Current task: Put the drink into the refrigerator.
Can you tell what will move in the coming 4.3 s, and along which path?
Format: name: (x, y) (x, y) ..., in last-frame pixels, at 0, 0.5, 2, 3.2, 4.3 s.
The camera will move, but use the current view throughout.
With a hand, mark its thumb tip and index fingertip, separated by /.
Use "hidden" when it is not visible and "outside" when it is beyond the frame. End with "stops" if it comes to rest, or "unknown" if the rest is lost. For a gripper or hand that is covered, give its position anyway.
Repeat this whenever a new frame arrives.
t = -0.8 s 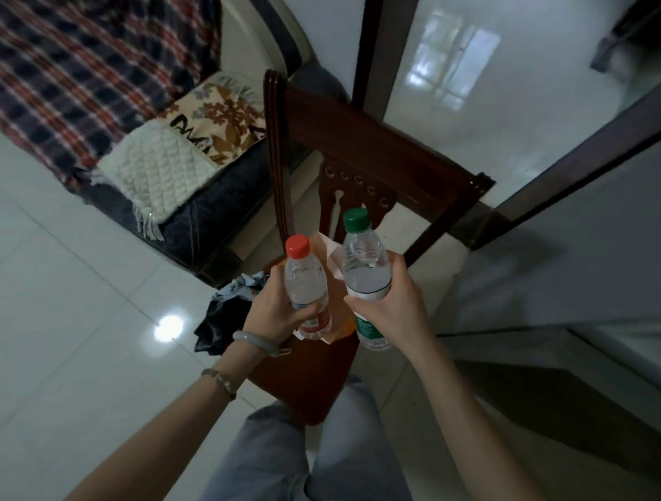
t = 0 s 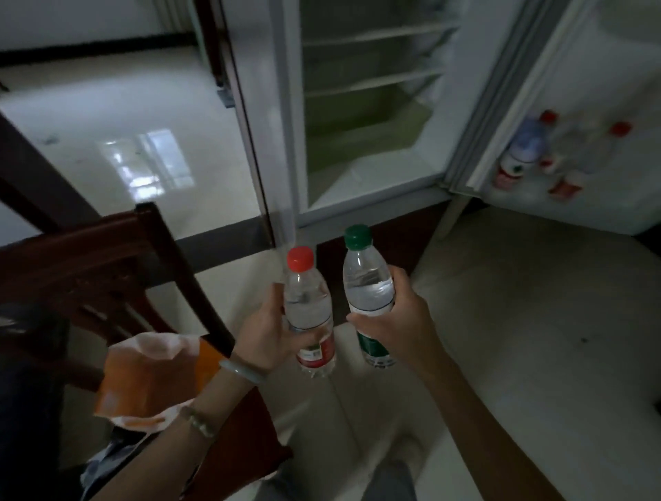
red-capped water bottle: (309, 313) (550, 271) (633, 166) stops
green-capped water bottle: (369, 296) (624, 276) outside (659, 177) (659, 177)
dark red refrigerator door: (589, 103) (589, 103) (589, 103) (502, 86) (548, 113)
left hand: (331, 331)/(297, 292) (572, 289)/(529, 255) (648, 179)/(620, 155) outside outside/(645, 296)
right hand: (350, 318)/(370, 275) (603, 296)/(628, 260) (654, 182)/outside outside outside

